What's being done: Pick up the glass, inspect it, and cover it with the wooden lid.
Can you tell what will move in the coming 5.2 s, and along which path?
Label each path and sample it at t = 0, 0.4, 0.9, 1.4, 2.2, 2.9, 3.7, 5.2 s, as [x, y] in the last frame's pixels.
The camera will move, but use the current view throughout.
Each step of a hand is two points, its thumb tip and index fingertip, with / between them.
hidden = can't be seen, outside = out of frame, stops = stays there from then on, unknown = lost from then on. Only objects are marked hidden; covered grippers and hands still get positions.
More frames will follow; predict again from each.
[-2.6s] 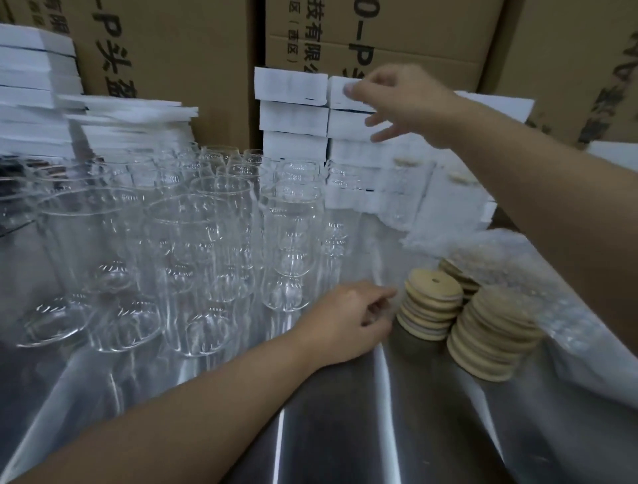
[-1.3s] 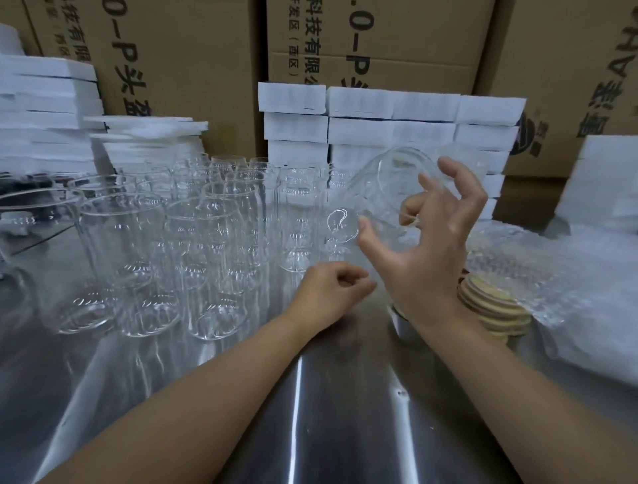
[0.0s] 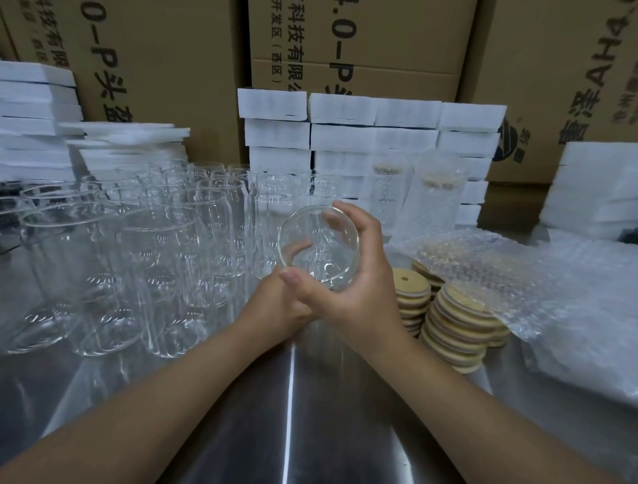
clear drinking glass: [319, 247] [323, 249] [316, 249] [310, 272] [322, 282] [330, 253] [323, 260] [317, 258]
left hand: [332, 296]/[325, 241] [338, 303]/[317, 236] [342, 304]/[315, 239] [324, 306]/[303, 244] [332, 313]/[311, 273] [346, 305]/[309, 219] [345, 282]/[314, 241] [296, 242]/[347, 296]
right hand: [284, 268]/[329, 201] [311, 252]/[336, 204] [344, 231]/[325, 197] [325, 241]/[304, 232] [286, 261]/[304, 254] [292, 259]/[328, 215] [276, 271]/[320, 225] [340, 218]/[341, 198]

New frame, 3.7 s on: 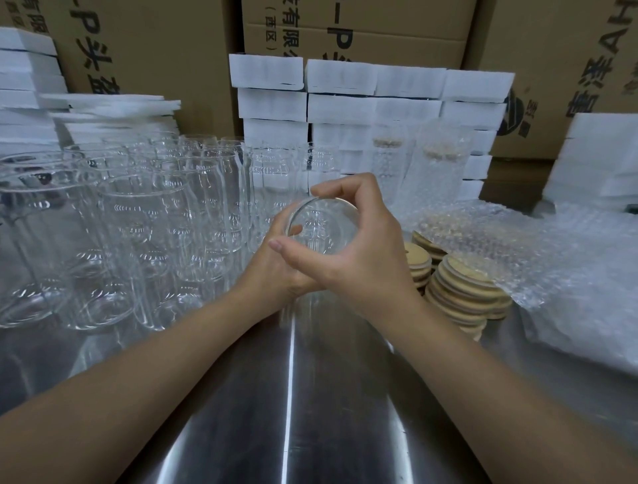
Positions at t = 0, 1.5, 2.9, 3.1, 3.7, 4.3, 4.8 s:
clear drinking glass: [321, 233] [315, 232] [315, 214] [316, 213] [320, 209] [334, 216] [334, 219]
left hand: [344, 251]/[311, 213] [292, 212]/[345, 270] [270, 201]/[340, 241] [272, 204]/[341, 238] [273, 202]/[342, 242] [287, 211]/[338, 262] [292, 211]/[340, 263]
right hand: [270, 239]/[316, 190] [338, 185]/[340, 166] [345, 176]/[324, 167] [348, 176]/[325, 168] [302, 209]/[327, 170] [299, 216]/[346, 177] [309, 203]/[334, 171]

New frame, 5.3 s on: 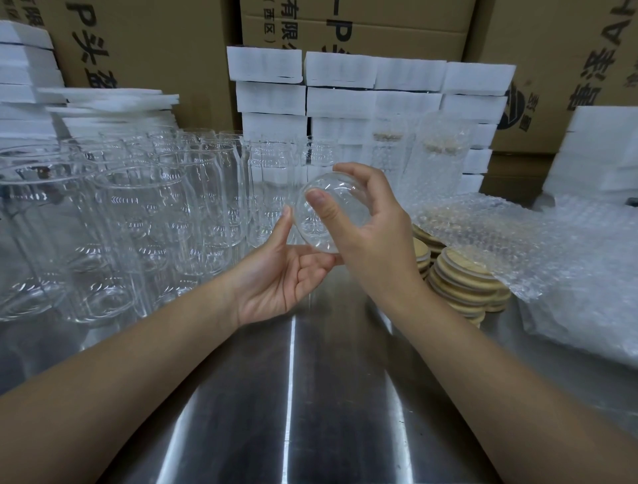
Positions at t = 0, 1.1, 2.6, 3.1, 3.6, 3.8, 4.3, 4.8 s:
clear drinking glass: [333, 212] [332, 212] [336, 212] [348, 207] [354, 203] [375, 182] [374, 183] [370, 184]
left hand: [292, 206]/[340, 260] [292, 208]/[341, 258] [338, 255]/[325, 202] [330, 257]/[335, 200] [350, 262]/[340, 205] [359, 264]/[341, 217] [337, 232]/[351, 240] [315, 207]/[361, 263]
right hand: [315, 192]/[332, 165] [325, 184]/[329, 167] [309, 205]/[359, 152] [329, 181]/[369, 162] [340, 170]/[357, 177] [348, 166]/[402, 161] [366, 158]/[392, 158] [375, 156]/[374, 163]

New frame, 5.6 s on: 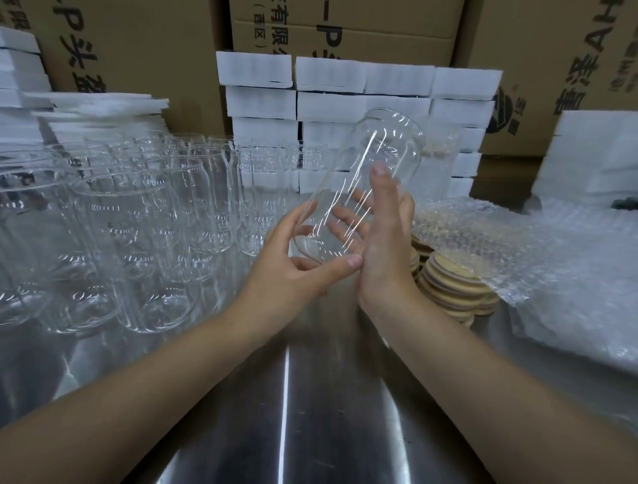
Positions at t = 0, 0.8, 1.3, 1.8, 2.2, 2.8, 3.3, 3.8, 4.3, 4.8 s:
clear drinking glass: [360, 188] [363, 190] [367, 196] [354, 203] [306, 229] [305, 236] [302, 235] [322, 244] [323, 243] [317, 240]
round wooden lid: hidden hidden hidden hidden hidden hidden [374, 174] [362, 148] [326, 165] [348, 247]
left hand: [356, 263]/[319, 191] [362, 263]/[310, 203] [322, 224]/[333, 238] [320, 221]/[340, 246] [331, 261]/[313, 223] [328, 263]/[303, 227] [327, 260]/[300, 226] [340, 283]/[319, 228] [342, 286]/[321, 226] [337, 281]/[314, 217]
right hand: [364, 163]/[376, 174] [374, 161]/[372, 176] [390, 160]/[373, 182] [363, 158]/[356, 180] [321, 187]/[330, 180] [355, 260]/[368, 228] [356, 163]/[396, 133] [361, 143]/[388, 130] [349, 156]/[351, 164] [408, 145]/[377, 138]

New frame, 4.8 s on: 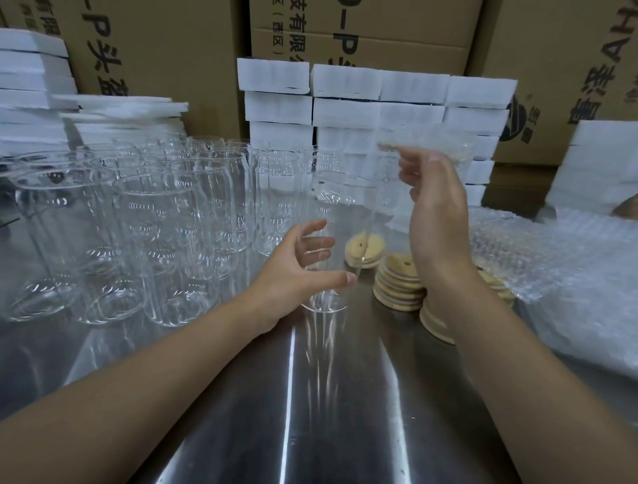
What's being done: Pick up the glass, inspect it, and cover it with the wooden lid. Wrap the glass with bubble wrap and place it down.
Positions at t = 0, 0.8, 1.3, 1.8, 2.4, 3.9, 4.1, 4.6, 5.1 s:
clear drinking glass: [335, 242] [323, 234] [332, 239] [340, 248] [341, 248] [331, 228] [300, 203] [280, 187] [275, 187]
round wooden lid: [365, 250] [375, 202] [383, 163] [353, 172] [349, 181] [332, 158] [293, 129] [264, 111] [256, 112]
bubble wrap bag: [508, 251] [508, 251] [508, 251] [508, 251] [508, 251] [459, 201] [394, 238] [349, 282] [339, 277]
left hand: [353, 283]/[332, 220] [347, 263]/[316, 215] [354, 272]/[325, 219] [362, 287]/[338, 229] [363, 289]/[336, 228] [360, 268]/[325, 206] [347, 240]/[293, 180] [327, 221]/[265, 166] [321, 215]/[261, 167]
right hand: [428, 153]/[397, 146] [342, 258]/[356, 250] [376, 150]/[414, 151] [346, 172]/[343, 156] [340, 177]/[335, 166] [443, 156]/[444, 163] [361, 182]/[361, 189] [304, 262]/[297, 263] [316, 293]/[327, 291]

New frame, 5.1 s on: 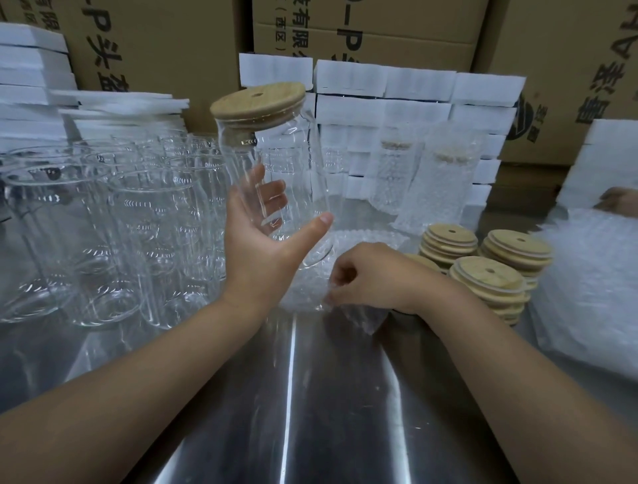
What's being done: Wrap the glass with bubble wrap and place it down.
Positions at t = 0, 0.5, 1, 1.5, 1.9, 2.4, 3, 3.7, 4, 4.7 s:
clear drinking glass: [278, 185] [284, 188] [306, 203] [361, 193] [382, 180] [377, 173] [411, 146] [362, 170] [353, 192] [363, 180]
round wooden lid: [259, 104] [267, 108] [307, 131] [379, 119] [420, 103] [422, 104] [481, 87] [405, 91] [370, 109] [390, 97]
bubble wrap bag: [344, 279] [341, 260] [339, 255] [350, 250] [359, 245] [355, 253] [360, 253] [346, 263] [341, 274] [341, 268]
left hand: [327, 215]/[263, 163] [331, 219]/[271, 167] [351, 238]/[288, 178] [365, 273]/[318, 191] [327, 243]/[317, 206] [306, 237]/[284, 222] [318, 242]/[331, 217] [327, 233]/[321, 235] [336, 235]/[332, 236] [304, 205]/[312, 217]
right hand: [319, 295]/[331, 292] [341, 242]/[319, 251] [338, 206]/[318, 198] [331, 200]/[361, 177] [356, 175]/[381, 163] [373, 163]/[360, 175] [409, 137]/[393, 155] [359, 170]/[340, 177] [349, 195]/[329, 198] [350, 189]/[360, 163]

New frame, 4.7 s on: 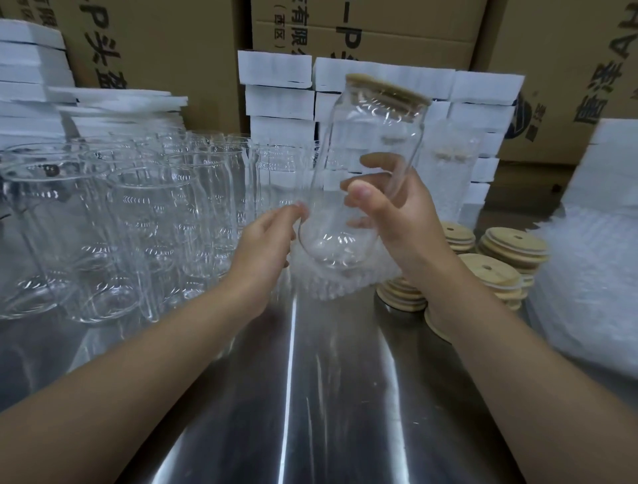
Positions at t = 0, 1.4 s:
clear drinking glass: [361, 178] [396, 141]
round wooden lid: [388, 94] [451, 49]
bubble wrap bag: [339, 264] [354, 232]
left hand: [302, 202]/[311, 214] [309, 211]/[309, 174]
right hand: [348, 186]/[358, 161] [376, 152]/[400, 128]

